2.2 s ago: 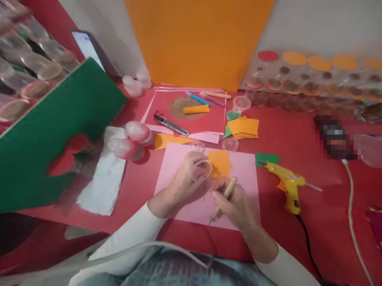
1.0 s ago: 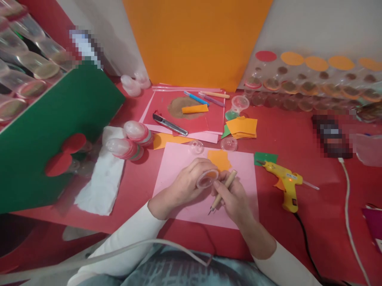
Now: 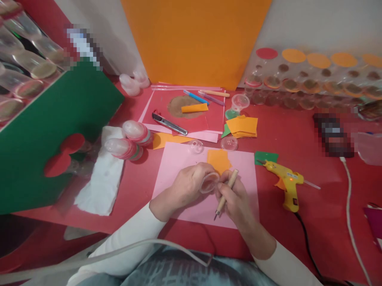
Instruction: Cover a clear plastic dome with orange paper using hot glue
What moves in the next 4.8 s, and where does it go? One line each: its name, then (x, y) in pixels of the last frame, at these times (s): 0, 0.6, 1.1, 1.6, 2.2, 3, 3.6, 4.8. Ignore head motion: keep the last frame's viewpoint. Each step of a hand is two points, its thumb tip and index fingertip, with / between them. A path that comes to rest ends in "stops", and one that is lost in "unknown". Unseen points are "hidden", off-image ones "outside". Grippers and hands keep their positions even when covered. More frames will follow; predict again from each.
left hand: (213, 181)/(212, 178) (214, 182)/(213, 178) (213, 179)/(215, 179) (218, 180)/(216, 184) (214, 181)/(214, 182) (209, 177)/(214, 179) (211, 180)/(212, 184) (213, 186)/(209, 181)
right hand: (216, 184)/(221, 185) (216, 184)/(221, 184) (213, 182)/(219, 184) (215, 184)/(220, 186) (216, 183)/(221, 185) (211, 181)/(216, 186) (211, 183)/(217, 186) (211, 187)/(214, 191)

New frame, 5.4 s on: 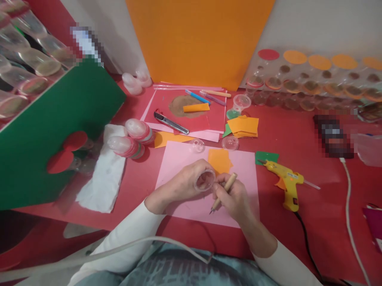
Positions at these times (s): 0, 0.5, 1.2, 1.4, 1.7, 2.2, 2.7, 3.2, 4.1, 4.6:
clear plastic dome: (205, 180) (204, 177) (205, 175) (207, 176) (208, 178) (207, 179) (208, 180) (206, 178) (208, 181) (218, 190)
left hand: (212, 184)/(209, 179) (215, 185)/(205, 170) (214, 178)/(210, 170) (215, 181)/(212, 172) (217, 183)/(212, 174) (215, 183)/(212, 176) (214, 186)/(212, 177) (213, 183)/(210, 175) (213, 180)/(214, 181) (216, 184)/(221, 184)

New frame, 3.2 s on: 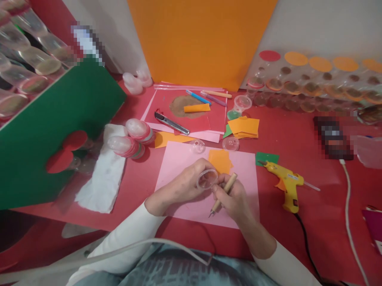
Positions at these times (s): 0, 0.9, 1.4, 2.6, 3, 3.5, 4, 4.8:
clear plastic dome: (207, 179) (209, 181) (219, 191) (210, 181) (210, 181) (205, 174) (202, 168) (209, 178)
wooden-handled craft tool: (223, 195) (224, 193) (228, 193) (230, 194) (231, 194) (229, 194) (224, 199) (230, 191)
left hand: (214, 184)/(211, 176) (214, 180)/(214, 182) (217, 185)/(222, 185) (218, 183)/(214, 175) (219, 185)/(215, 176) (214, 180)/(208, 166) (212, 173)/(206, 162) (216, 184)/(215, 174)
right hand: (211, 187)/(216, 188) (214, 185)/(217, 187) (212, 183)/(221, 189) (217, 187)/(219, 189) (218, 187)/(220, 189) (216, 184)/(218, 187) (207, 194)/(209, 195) (216, 180)/(220, 188)

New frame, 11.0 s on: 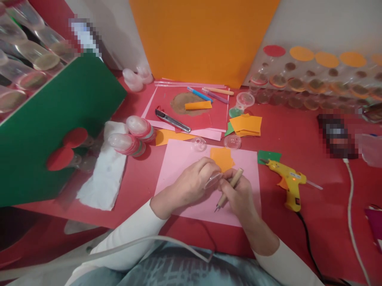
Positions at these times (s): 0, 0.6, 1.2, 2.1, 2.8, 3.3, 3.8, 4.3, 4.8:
clear plastic dome: (213, 180) (213, 180) (212, 178) (207, 172) (211, 173) (210, 172) (202, 164) stops
wooden-handled craft tool: (229, 190) (229, 189) (228, 188) (228, 191) (226, 193) (226, 193) (225, 198) (231, 200) (274, 192)
left hand: (218, 179)/(220, 178) (217, 178)/(218, 180) (216, 178)/(217, 177) (215, 174)/(214, 165) (216, 178)/(219, 167) (216, 178)/(217, 166) (208, 169)/(204, 157) (210, 170)/(207, 152) (210, 176)/(201, 143)
right hand: (217, 179)/(222, 182) (219, 179)/(222, 181) (216, 177)/(221, 180) (215, 180)/(219, 183) (211, 183)/(216, 188) (212, 182)/(217, 188) (211, 188)/(207, 191) (225, 190)/(223, 201) (260, 181)/(251, 184)

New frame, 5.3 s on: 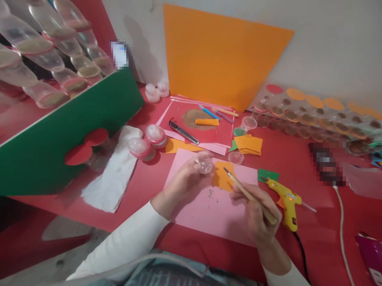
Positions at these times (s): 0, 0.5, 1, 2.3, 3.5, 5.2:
wooden-handled craft tool: (250, 195) (236, 201) (231, 199) (223, 193) (222, 192) (221, 189)
left hand: (206, 164)/(211, 157) (210, 164)/(215, 162) (207, 161)/(212, 157) (206, 159)/(209, 159) stops
right hand: (248, 199)/(241, 187) (233, 205)/(226, 193) (229, 208)/(224, 188) (223, 195)/(213, 184) stops

